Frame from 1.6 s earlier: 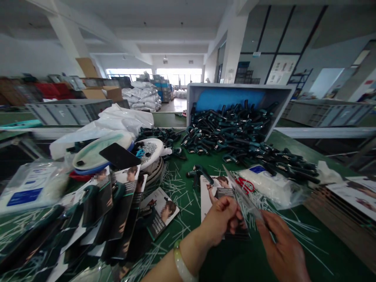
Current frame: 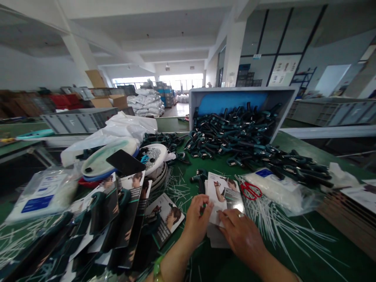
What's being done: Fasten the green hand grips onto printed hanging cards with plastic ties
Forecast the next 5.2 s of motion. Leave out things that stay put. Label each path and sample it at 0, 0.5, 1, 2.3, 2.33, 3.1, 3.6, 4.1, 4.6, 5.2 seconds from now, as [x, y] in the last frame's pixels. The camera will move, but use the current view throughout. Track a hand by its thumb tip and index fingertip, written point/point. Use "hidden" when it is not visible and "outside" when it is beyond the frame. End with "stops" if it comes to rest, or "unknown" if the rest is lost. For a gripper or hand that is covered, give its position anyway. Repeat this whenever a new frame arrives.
printed hanging card: [224, 201] [224, 209] [225, 209] [228, 209] [228, 209] [228, 209] [228, 209] [223, 207] [223, 207] [225, 209]
green hand grip: [201, 177] [201, 177] [211, 143] [224, 200] [224, 201] [225, 199] [224, 199] [222, 203] [221, 202] [224, 203]
left hand: [210, 204]/[211, 205] [215, 222]/[213, 205] [213, 218]/[210, 208] [224, 191]/[225, 190] [224, 193]/[225, 192] [222, 198]/[228, 196] [224, 196]/[228, 196] [224, 198]/[225, 196] [220, 201]/[217, 199] [221, 199]/[219, 196]
right hand: [221, 224]/[219, 216] [204, 173]/[205, 170] [210, 145]/[212, 145] [226, 201]/[224, 204] [227, 200]/[225, 203] [226, 200]/[228, 206] [228, 201]/[227, 202] [222, 197]/[218, 197] [228, 214]/[226, 220] [231, 221]/[227, 220]

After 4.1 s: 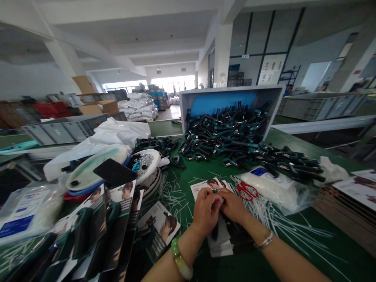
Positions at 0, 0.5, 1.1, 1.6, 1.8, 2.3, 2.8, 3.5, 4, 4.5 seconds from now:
left hand: [220, 202]/[220, 200] [216, 205]/[213, 203] [216, 203]/[215, 200] [202, 220]/[201, 218] [204, 220]/[207, 217] [200, 222]/[209, 217] [200, 223]/[209, 218] [209, 222]/[211, 222] [203, 224]/[205, 220] [200, 227]/[200, 225]
right hand: [218, 201]/[214, 201] [224, 219]/[223, 225] [228, 226]/[224, 225] [215, 226]/[214, 228] [213, 221]/[212, 223] [216, 218]/[214, 221] [216, 218]/[214, 221] [214, 226]/[210, 221] [226, 193]/[221, 190] [208, 220]/[204, 223]

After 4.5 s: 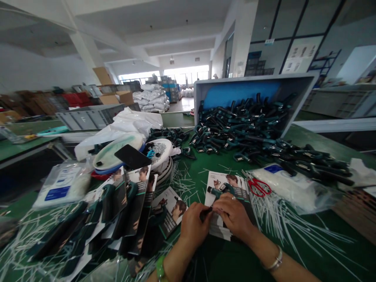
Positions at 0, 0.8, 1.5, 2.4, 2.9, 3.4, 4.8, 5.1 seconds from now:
printed hanging card: [228, 204] [230, 204] [231, 204] [231, 203] [231, 204] [229, 204] [107, 190] [113, 191]
green hand grip: [224, 196] [227, 198] [226, 198] [228, 196] [227, 199] [225, 197] [103, 187] [108, 187]
red-handled scissors: [257, 186] [257, 186] [253, 186] [246, 206] [249, 216] [238, 216] [264, 183] [262, 186]
left hand: [209, 213]/[209, 212] [218, 212]/[212, 207] [215, 210]/[212, 203] [225, 203]/[225, 206] [211, 195]/[211, 196] [213, 207]/[210, 208] [83, 201]/[80, 201] [95, 201]/[88, 197]
right hand: [218, 208]/[213, 210] [227, 224]/[223, 225] [254, 184]/[253, 183] [249, 209]/[239, 201] [245, 217]/[239, 211] [235, 228]/[230, 214] [238, 183]/[242, 189] [268, 157]/[267, 158]

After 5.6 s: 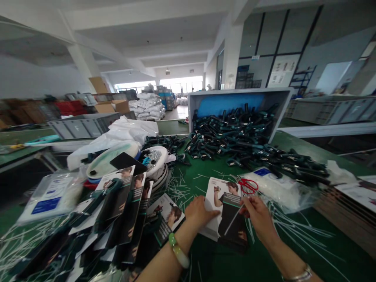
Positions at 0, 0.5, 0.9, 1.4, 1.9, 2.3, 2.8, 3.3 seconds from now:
printed hanging card: [226, 208] [221, 196] [218, 195] [218, 194] [218, 191] [225, 202] [226, 202] [231, 213]
white plastic tie: [234, 219] [235, 198] [234, 193] [226, 196] [226, 198] [227, 200] hidden hidden
left hand: [219, 212]/[206, 202] [208, 193]/[202, 195] [207, 194]/[203, 190] [209, 193]/[203, 188] [209, 193]/[204, 188] [219, 204]/[215, 196] [219, 205]/[219, 198] [216, 213]/[218, 203]
right hand: [243, 196]/[243, 201] [251, 188]/[253, 193] [247, 189]/[250, 194] [239, 198]/[241, 201] [239, 197]/[241, 201] [231, 201]/[231, 204] [234, 216]/[232, 207] [227, 188]/[219, 186]

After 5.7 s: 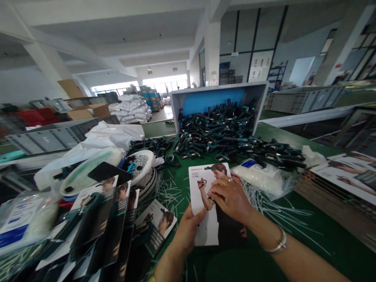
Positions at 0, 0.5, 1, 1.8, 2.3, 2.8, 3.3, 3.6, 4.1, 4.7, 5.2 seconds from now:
printed hanging card: [216, 204] [208, 202] [210, 204] [205, 198] [201, 193] [200, 197] [201, 200] [201, 201] [200, 195] [205, 192] [205, 185]
white plastic tie: hidden hidden hidden [223, 192] [221, 198] [209, 193] [198, 188] [198, 190] [206, 201] hidden hidden
left hand: [206, 210]/[203, 196] [203, 203]/[200, 194] [204, 212]/[197, 195] [201, 211]/[199, 201] [200, 209]/[195, 197] [195, 206]/[200, 205] [207, 219]/[205, 209] [205, 218]/[203, 216] [191, 206]/[191, 207] [202, 202]/[202, 201] [212, 197]/[216, 195]
right hand: [209, 192]/[209, 195] [251, 195]/[247, 196] [252, 192]/[252, 197] [214, 201]/[217, 205] [211, 201]/[213, 204] [206, 206]/[208, 212] [208, 207]/[211, 214] [210, 201]/[213, 207] [219, 211]/[212, 192] [215, 211]/[211, 197] [219, 198]/[214, 192]

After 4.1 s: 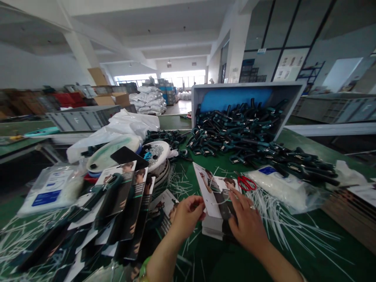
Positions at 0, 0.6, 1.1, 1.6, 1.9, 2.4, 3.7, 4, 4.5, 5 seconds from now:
printed hanging card: [215, 193] [222, 191] [223, 184] [218, 187] [218, 187] [217, 187] [223, 194] [223, 195] [225, 197] [221, 199]
green hand grip: hidden hidden hidden hidden hidden hidden [237, 159] [234, 158] [225, 176] [219, 190]
white plastic tie: [222, 201] hidden hidden hidden hidden hidden [229, 208] [229, 208] [229, 208] hidden
left hand: [208, 203]/[206, 204] [222, 200]/[221, 200] [232, 198]/[236, 196] [227, 195]/[229, 197] [232, 201]/[230, 206] [228, 203]/[227, 207] [213, 203]/[210, 198] [211, 206]/[211, 200] [216, 209]/[209, 194] [213, 211]/[208, 193]
right hand: [235, 213]/[228, 192] [232, 212]/[229, 197] [238, 200]/[231, 193] [237, 196]/[232, 193] [236, 198]/[231, 193] [235, 201]/[229, 195] [245, 157]/[241, 156] [241, 156]/[239, 158] [228, 174]/[229, 173] [226, 208]/[222, 203]

